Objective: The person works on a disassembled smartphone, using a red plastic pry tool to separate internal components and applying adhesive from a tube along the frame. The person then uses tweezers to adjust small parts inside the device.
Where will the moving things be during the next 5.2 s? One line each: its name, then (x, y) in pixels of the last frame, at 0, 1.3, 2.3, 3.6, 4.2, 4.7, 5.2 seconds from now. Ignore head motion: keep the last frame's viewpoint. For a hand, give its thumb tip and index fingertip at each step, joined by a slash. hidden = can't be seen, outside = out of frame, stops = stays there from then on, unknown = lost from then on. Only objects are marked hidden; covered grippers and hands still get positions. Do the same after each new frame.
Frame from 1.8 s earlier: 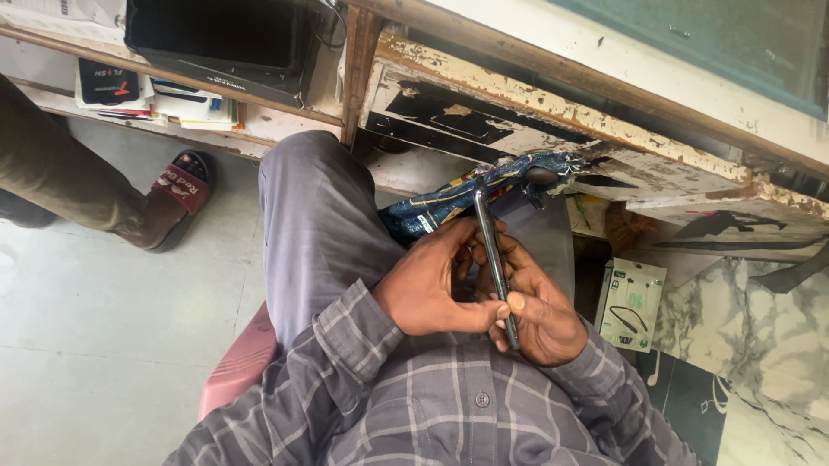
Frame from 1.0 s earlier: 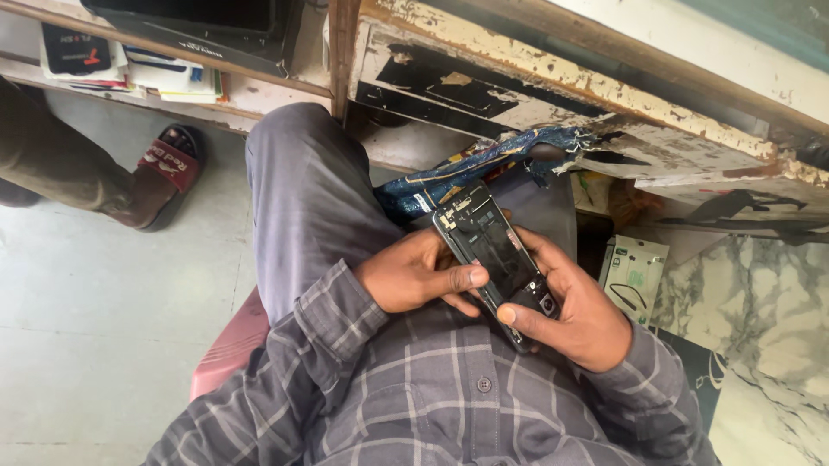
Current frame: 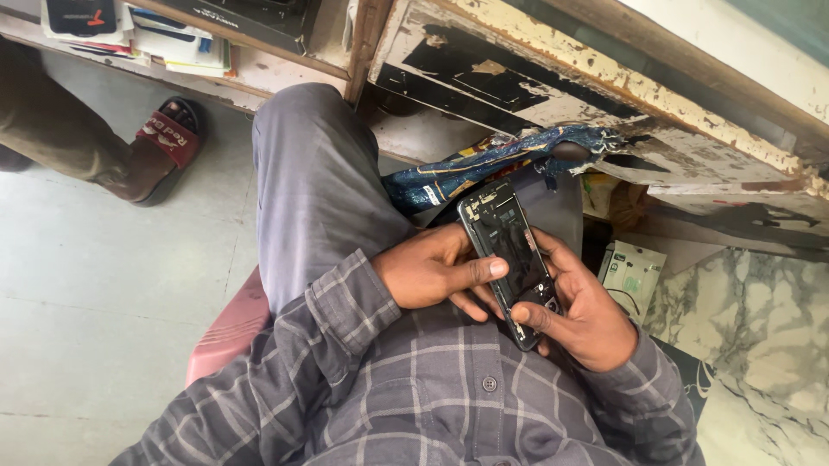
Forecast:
disassembled black smartphone: (510, 263) (507, 266) (506, 268) (527, 244) stops
left hand: (502, 265)/(513, 262) (509, 267)/(505, 223) (511, 263)/(507, 224) (495, 268)/(517, 253) (493, 263)/(510, 253) (493, 281)/(513, 244) (496, 282)/(507, 247)
right hand: (514, 309)/(519, 230) (527, 310)/(502, 240) (529, 304)/(503, 241) (542, 273)/(542, 222) (535, 271)/(541, 219) stops

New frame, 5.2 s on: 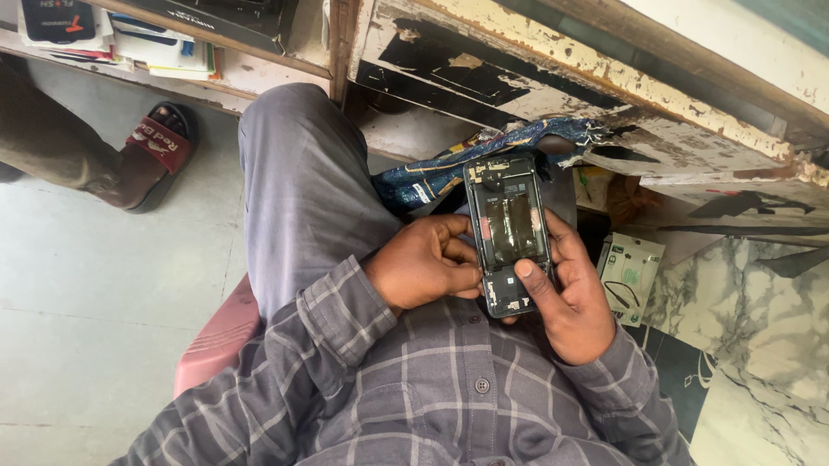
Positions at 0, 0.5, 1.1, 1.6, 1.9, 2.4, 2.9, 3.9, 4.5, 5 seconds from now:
disassembled black smartphone: (509, 234) (507, 231) (510, 233) (507, 244) (507, 259) (579, 245) (664, 177) outside (725, 147) (642, 207)
left hand: (485, 277)/(497, 241) (484, 273)/(493, 243) (479, 274)/(496, 248) (486, 282)/(496, 268) (488, 299)/(500, 280) (572, 380)/(566, 272) (668, 334)/(621, 152) (702, 32)/outside (657, 151)/(765, 73) (596, 323)/(625, 109)
right hand: (522, 264)/(530, 211) (516, 264)/(528, 206) (520, 266)/(526, 212) (531, 276)/(529, 218) (540, 283)/(524, 223) (639, 290)/(592, 200) (697, 248)/(693, 137) outside (740, 209)/outside (637, 254)/(700, 152)

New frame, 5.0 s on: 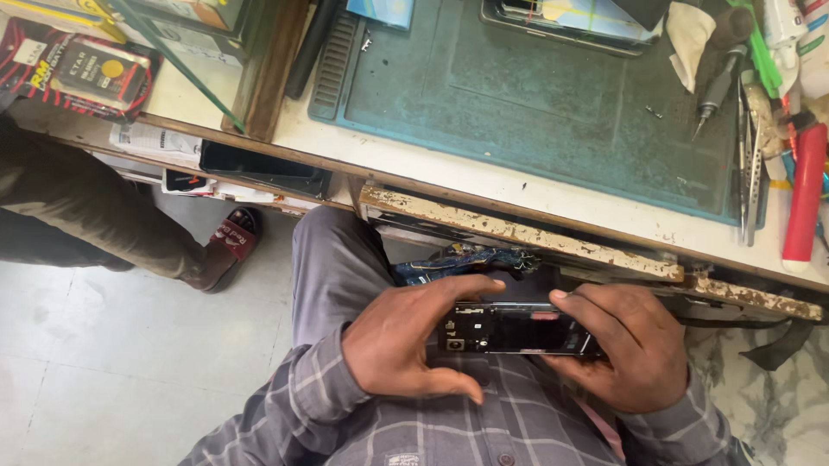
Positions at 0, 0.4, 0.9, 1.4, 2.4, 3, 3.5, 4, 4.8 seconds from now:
disassembled black smartphone: (521, 329) (512, 329) (505, 325) (500, 322) (528, 307) (586, 158) (579, 123) (576, 124) (584, 117)
left hand: (480, 406)/(494, 279) (463, 395)/(485, 290) (475, 324)/(475, 269) (475, 303)/(479, 302) (491, 313)/(491, 253) (509, 188)/(494, 89) (515, 146)/(499, 73) (518, 151)/(497, 66) (511, 136)/(499, 62)
right hand: (540, 352)/(560, 293) (530, 356)/(549, 291) (522, 355)/(542, 291) (519, 349)/(535, 294) (534, 339)/(575, 272) (577, 224)/(633, 115) (570, 192)/(612, 86) (573, 183)/(612, 83) (596, 177)/(613, 76)

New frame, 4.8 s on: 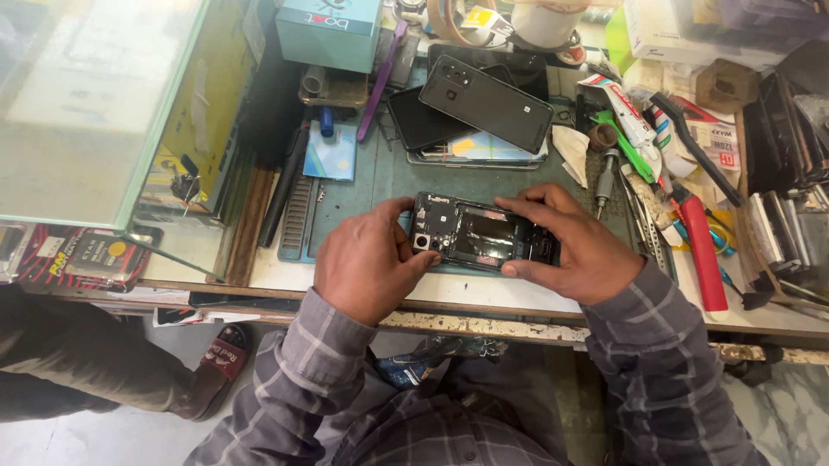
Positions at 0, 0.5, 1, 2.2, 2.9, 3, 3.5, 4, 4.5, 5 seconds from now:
red plastic pry tool (utility knife): (702, 252) (702, 252) (702, 252) (702, 252) (702, 252) (702, 252) (702, 252) (702, 252) (712, 241) (489, 175)
metal tweezers: (646, 230) (646, 230) (646, 230) (677, 226) (672, 220) (721, 198) (738, 139) (728, 191) (723, 207) (497, 149)
right hand: (507, 277)/(498, 201) (509, 271)/(505, 194) (624, 223)/(632, 201) (652, 236)/(671, 233) (648, 223)/(671, 221) (702, 197)/(695, 198) (720, 148)/(726, 151) (701, 210)/(725, 216) (714, 236)/(733, 221) (496, 170)/(489, 158)

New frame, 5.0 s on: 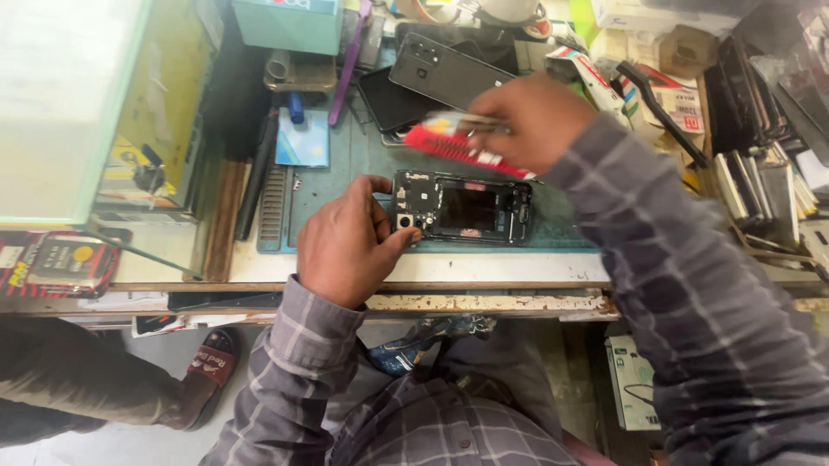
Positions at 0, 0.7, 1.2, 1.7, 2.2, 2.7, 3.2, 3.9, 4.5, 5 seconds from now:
red plastic pry tool (utility knife): (466, 150) (448, 173) (456, 173) (464, 176) (464, 176) (464, 176) (464, 176) (460, 174) (459, 161) (444, 157)
metal tweezers: (473, 123) (446, 148) (452, 149) (615, 126) (621, 207) (588, 151) stops
left hand: (417, 237)/(387, 189) (416, 237)/(387, 192) (416, 235)/(389, 195) (417, 240)/(388, 182) (426, 251)/(383, 170) (424, 254)/(393, 185) (425, 256)/(392, 185) (425, 253)/(394, 177) (431, 245)/(395, 173) (431, 242)/(398, 170)
right hand: (473, 144)/(465, 133) (459, 173)/(451, 163) (462, 171)/(460, 158) (605, 149)/(616, 138) (598, 214)/(618, 169) (594, 211)/(607, 168) (510, 170)/(489, 157) (504, 181)/(484, 169) (482, 176)/(460, 155) (480, 181)/(448, 168)

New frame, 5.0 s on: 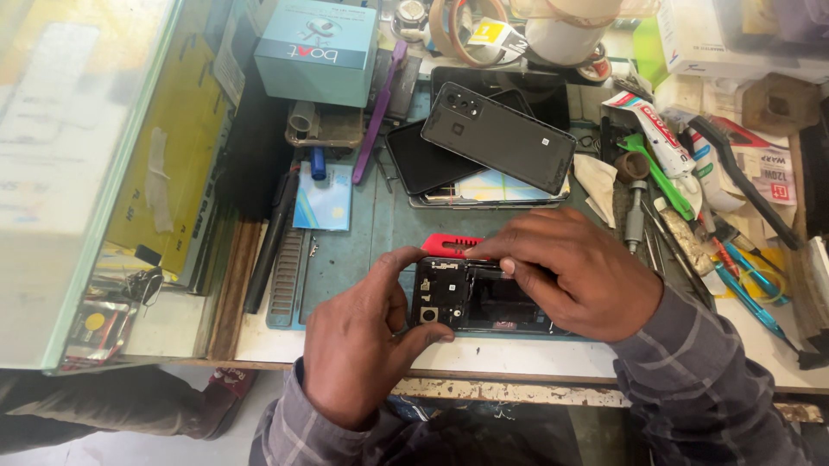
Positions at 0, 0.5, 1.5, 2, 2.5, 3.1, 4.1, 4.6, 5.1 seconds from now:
red plastic pry tool (utility knife): (471, 246) (477, 249) (468, 250) (468, 251) (478, 251) (472, 253) (495, 256) (534, 255) (534, 255)
white and red tube: (658, 135) (658, 135) (658, 135) (658, 135) (658, 135) (658, 135) (658, 135) (658, 135) (662, 105)
right hand: (513, 270)/(475, 254) (517, 260)/(490, 253) (509, 271)/(476, 258) (509, 270)/(476, 252) (515, 262)/(485, 244) (504, 267)/(465, 233) (522, 258)/(487, 242) (728, 183)/(726, 151) (669, 128)/(692, 108)

